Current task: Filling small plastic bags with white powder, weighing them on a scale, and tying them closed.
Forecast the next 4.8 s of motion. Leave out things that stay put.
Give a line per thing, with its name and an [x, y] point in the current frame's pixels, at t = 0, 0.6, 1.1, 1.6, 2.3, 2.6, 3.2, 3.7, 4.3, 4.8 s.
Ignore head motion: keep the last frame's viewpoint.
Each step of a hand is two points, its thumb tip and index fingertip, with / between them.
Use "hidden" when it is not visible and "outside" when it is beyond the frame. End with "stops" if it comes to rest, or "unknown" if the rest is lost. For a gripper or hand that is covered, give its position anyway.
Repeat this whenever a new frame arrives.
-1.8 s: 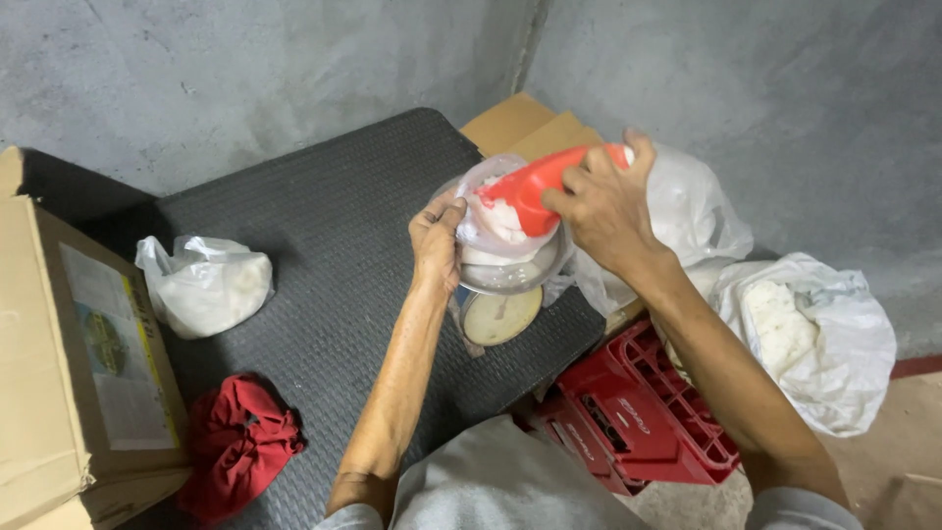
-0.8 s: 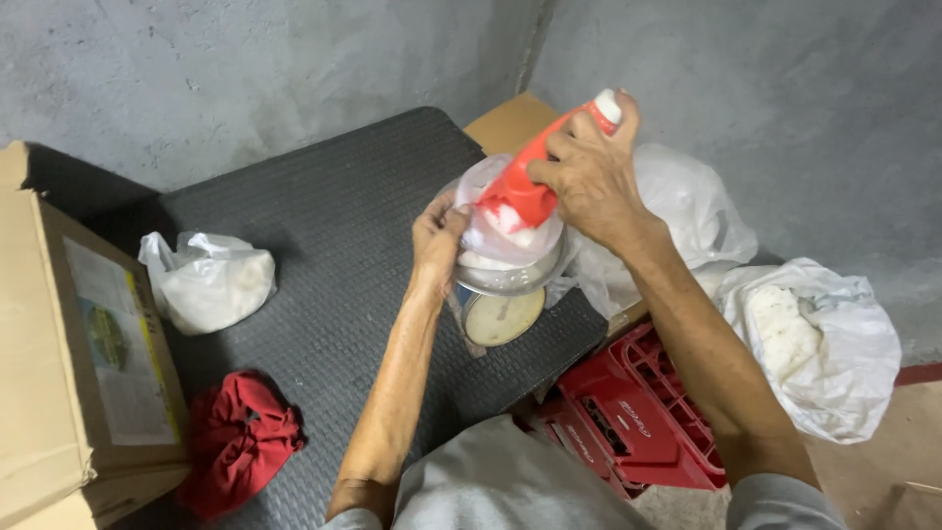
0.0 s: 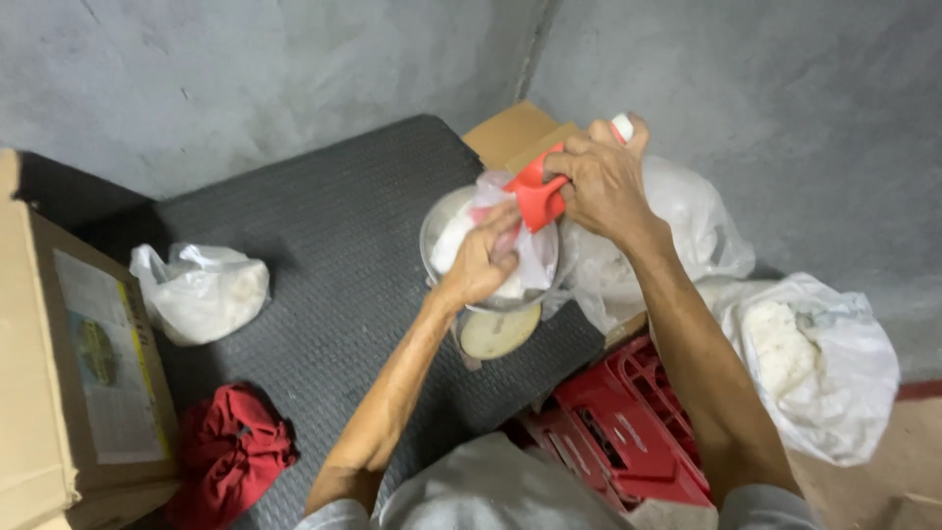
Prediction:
red plastic scoop: [548, 183] [544, 182] [545, 182] [543, 187] [565, 206] [546, 202] [553, 200] [575, 199] [660, 224] [882, 360]
clear plastic bag of white powder: [497, 240] [503, 245] [503, 241] [502, 244] [501, 240] [506, 247] [504, 242] [501, 234] [463, 223] [463, 223]
left hand: [508, 256]/[526, 202] [508, 276]/[527, 222] [484, 261]/[490, 232] [481, 270]/[509, 228] [451, 253]/[466, 238] [453, 237]/[463, 223] [454, 279]/[484, 230] [445, 235]/[465, 218] [578, 235]/[591, 201] [767, 343]/[753, 293]
right hand: [568, 179]/[544, 177] [560, 172]/[550, 172] [578, 159]/[561, 156] [578, 158]/[552, 158] [590, 178]/[568, 179] [584, 176]/[560, 179] [588, 170]/[553, 176] [620, 186]/[595, 181] [716, 239]/[725, 229] [895, 392]/[927, 376]

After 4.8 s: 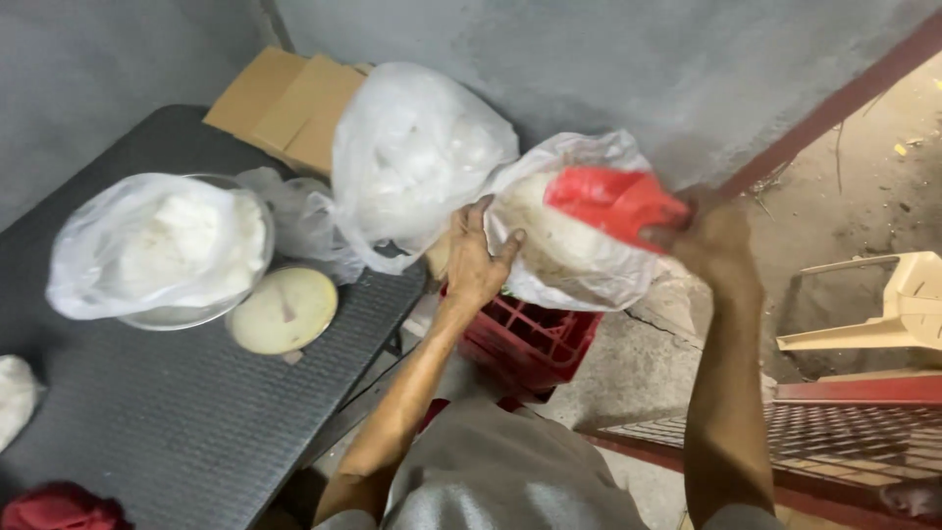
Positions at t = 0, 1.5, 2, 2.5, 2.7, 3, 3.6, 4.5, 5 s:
red plastic scoop: [621, 205] [530, 231] [545, 225] [615, 215] [620, 196] [540, 194] [226, 210] [142, 207] [160, 217]
left hand: [520, 235]/[486, 194] [521, 247]/[495, 210] [514, 245]/[487, 207] [525, 222]/[491, 190] [531, 224]/[498, 196] [500, 240]/[469, 210] [71, 318]/outside [96, 282]/[99, 267] [95, 279]/[98, 264]
right hand: [635, 230]/[661, 202] [537, 246]/[551, 223] [552, 240]/[554, 192] [633, 239]/[647, 216] [644, 228]/[665, 213] [579, 212]/[589, 197] [266, 217]/[267, 174] [178, 195]/[167, 211] [210, 210]/[180, 217]

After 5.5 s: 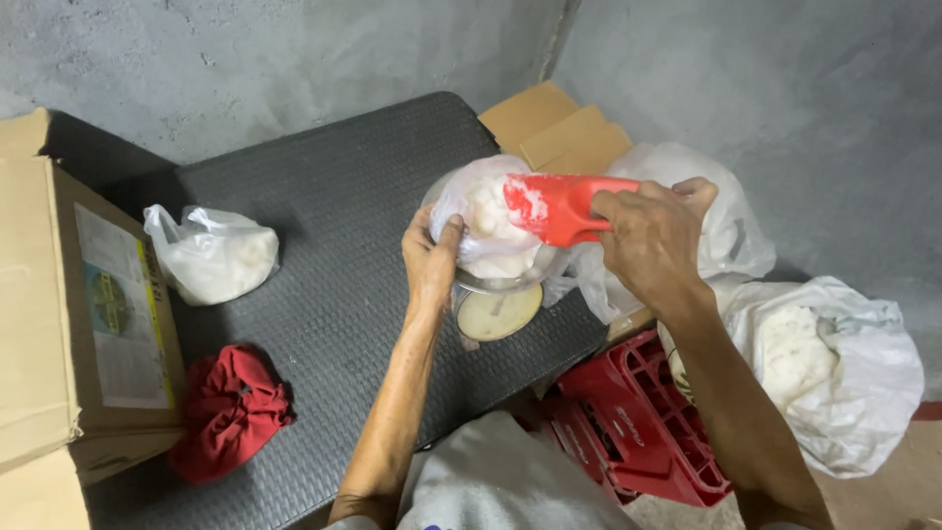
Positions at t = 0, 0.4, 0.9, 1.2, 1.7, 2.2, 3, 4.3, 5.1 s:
red plastic scoop: [565, 206] [567, 211] [562, 208] [559, 209] [562, 201] [571, 200] [641, 236] [773, 356] [781, 338]
clear plastic bag of white powder: [487, 219] [489, 217] [493, 218] [496, 227] [502, 219] [508, 219] [509, 217] [496, 210] [496, 210]
left hand: [456, 217]/[453, 204] [460, 219]/[457, 204] [464, 219]/[458, 207] [500, 235]/[512, 202] [475, 225]/[483, 199] [466, 234]/[485, 198] [477, 246]/[459, 198] [785, 391]/[752, 340] [772, 395]/[739, 349]
right hand: [613, 223]/[596, 217] [609, 215]/[590, 222] [608, 223]/[596, 224] [593, 224]/[588, 214] [608, 211]/[589, 197] [624, 212]/[606, 204] [675, 271]/[693, 253] [803, 369]/[787, 359] [796, 352]/[811, 352]

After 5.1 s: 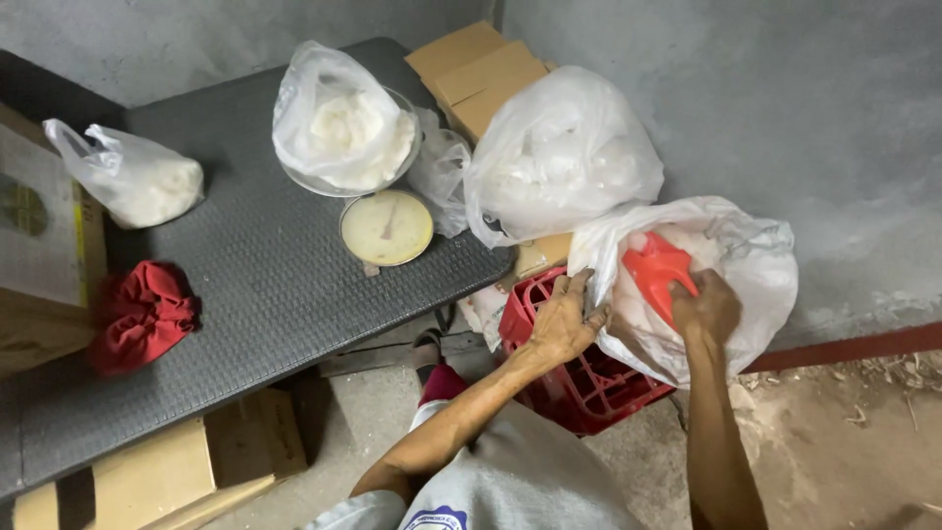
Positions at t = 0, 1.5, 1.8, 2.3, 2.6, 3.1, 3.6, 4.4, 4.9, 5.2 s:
red plastic scoop: [659, 271] [647, 271] [651, 281] [638, 273] [677, 272] [733, 289] [550, 210] [310, 88] [278, 59] [284, 63]
left hand: [604, 311]/[585, 269] [595, 301]/[584, 263] [595, 282]/[591, 245] [592, 291]/[590, 253] [607, 260]/[597, 225] [601, 254]/[596, 221] [414, 206]/[385, 167] [284, 117]/[299, 115] [292, 114]/[304, 101] [289, 113]/[303, 102]
right hand: [670, 284]/[688, 285] [649, 284]/[665, 277] [662, 291]/[670, 282] [643, 283]/[660, 273] [684, 296]/[698, 296] [750, 330]/[776, 328] [608, 234]/[622, 219] [343, 99]/[326, 95] [305, 82]/[300, 89] [310, 83]/[308, 92]

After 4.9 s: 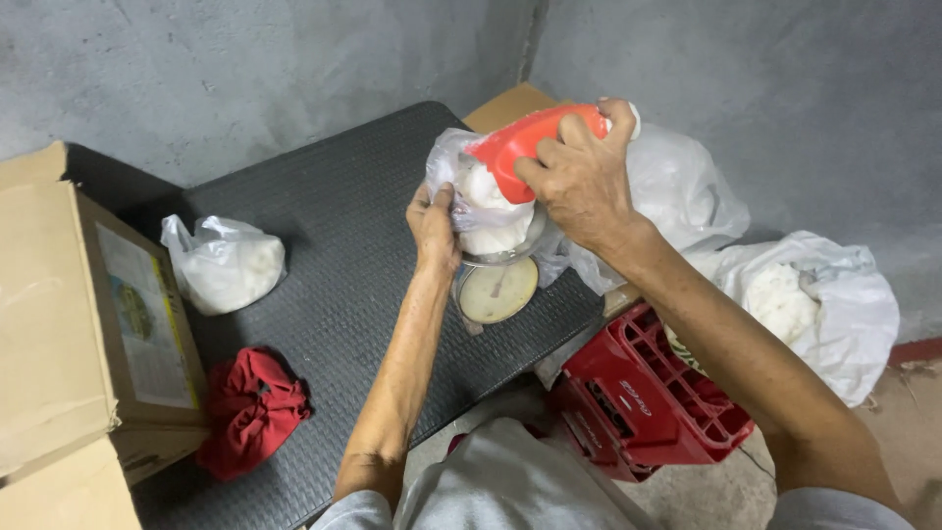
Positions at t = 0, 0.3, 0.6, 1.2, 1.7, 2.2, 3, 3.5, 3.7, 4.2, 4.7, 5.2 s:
red plastic scoop: [536, 146] [542, 149] [541, 152] [535, 174] [548, 165] [588, 189] [889, 327] [793, 335] stops
clear plastic bag of white powder: [481, 194] [483, 192] [481, 194] [482, 193] [484, 193] [492, 199] [507, 202] stops
left hand: [446, 185]/[449, 171] [445, 185]/[449, 172] [445, 184]/[448, 174] [450, 184]/[452, 170] [452, 185]/[454, 170] [441, 196]/[425, 181] [754, 306]/[758, 294] [872, 319]/[827, 302] [863, 306]/[836, 289] [915, 292]/[872, 253] [772, 272]/[788, 256] [479, 194]/[418, 172]
right hand: [533, 162]/[527, 169] [540, 163]/[534, 170] [537, 167]/[537, 177] [544, 182]/[537, 185] [566, 179]/[560, 187] [630, 214]/[642, 204] [923, 349]/[940, 348] [879, 293]/[860, 288] [893, 298]/[874, 290] [926, 286]/[859, 274] [790, 241]/[775, 223] [546, 171]/[552, 159]

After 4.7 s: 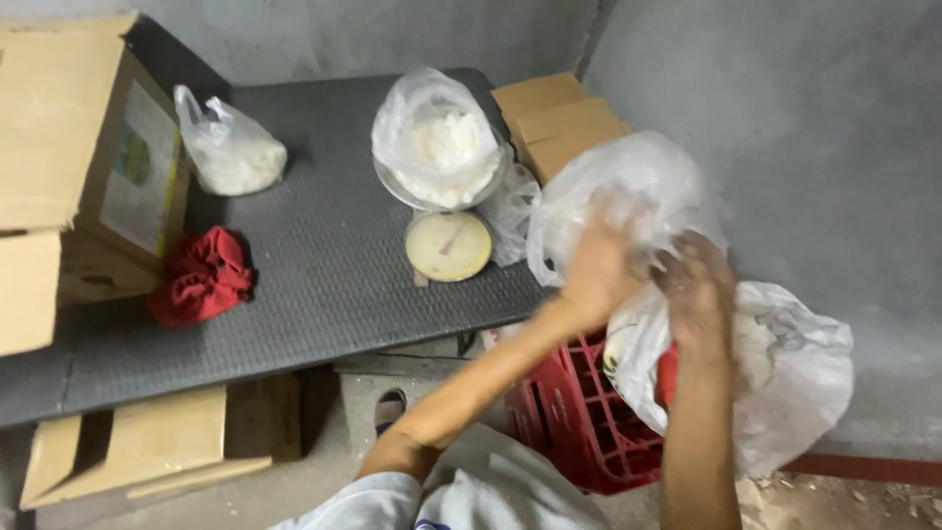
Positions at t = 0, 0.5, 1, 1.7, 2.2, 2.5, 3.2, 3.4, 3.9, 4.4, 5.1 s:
clear plastic bag of white powder: [437, 140] [443, 133] [454, 130] [457, 104] [446, 134] [450, 93] [447, 72] [451, 83] [442, 39] outside [514, 29]
left hand: [641, 262]/[654, 245] [405, 112]/[362, 78] [407, 105]/[425, 107] [420, 36]/[439, 26] [408, 112]/[439, 103] [417, 40]/[442, 26] [418, 31]/[441, 16] [422, 35]/[442, 24] outside outside outside
right hand: [689, 249]/[688, 233] [494, 124]/[511, 119] [503, 112]/[503, 115] [509, 52]/[510, 51] [499, 135]/[501, 139] [497, 48]/[492, 46] [502, 22]/[499, 24] [506, 32]/[504, 37] outside outside [434, 142]/[508, 93]

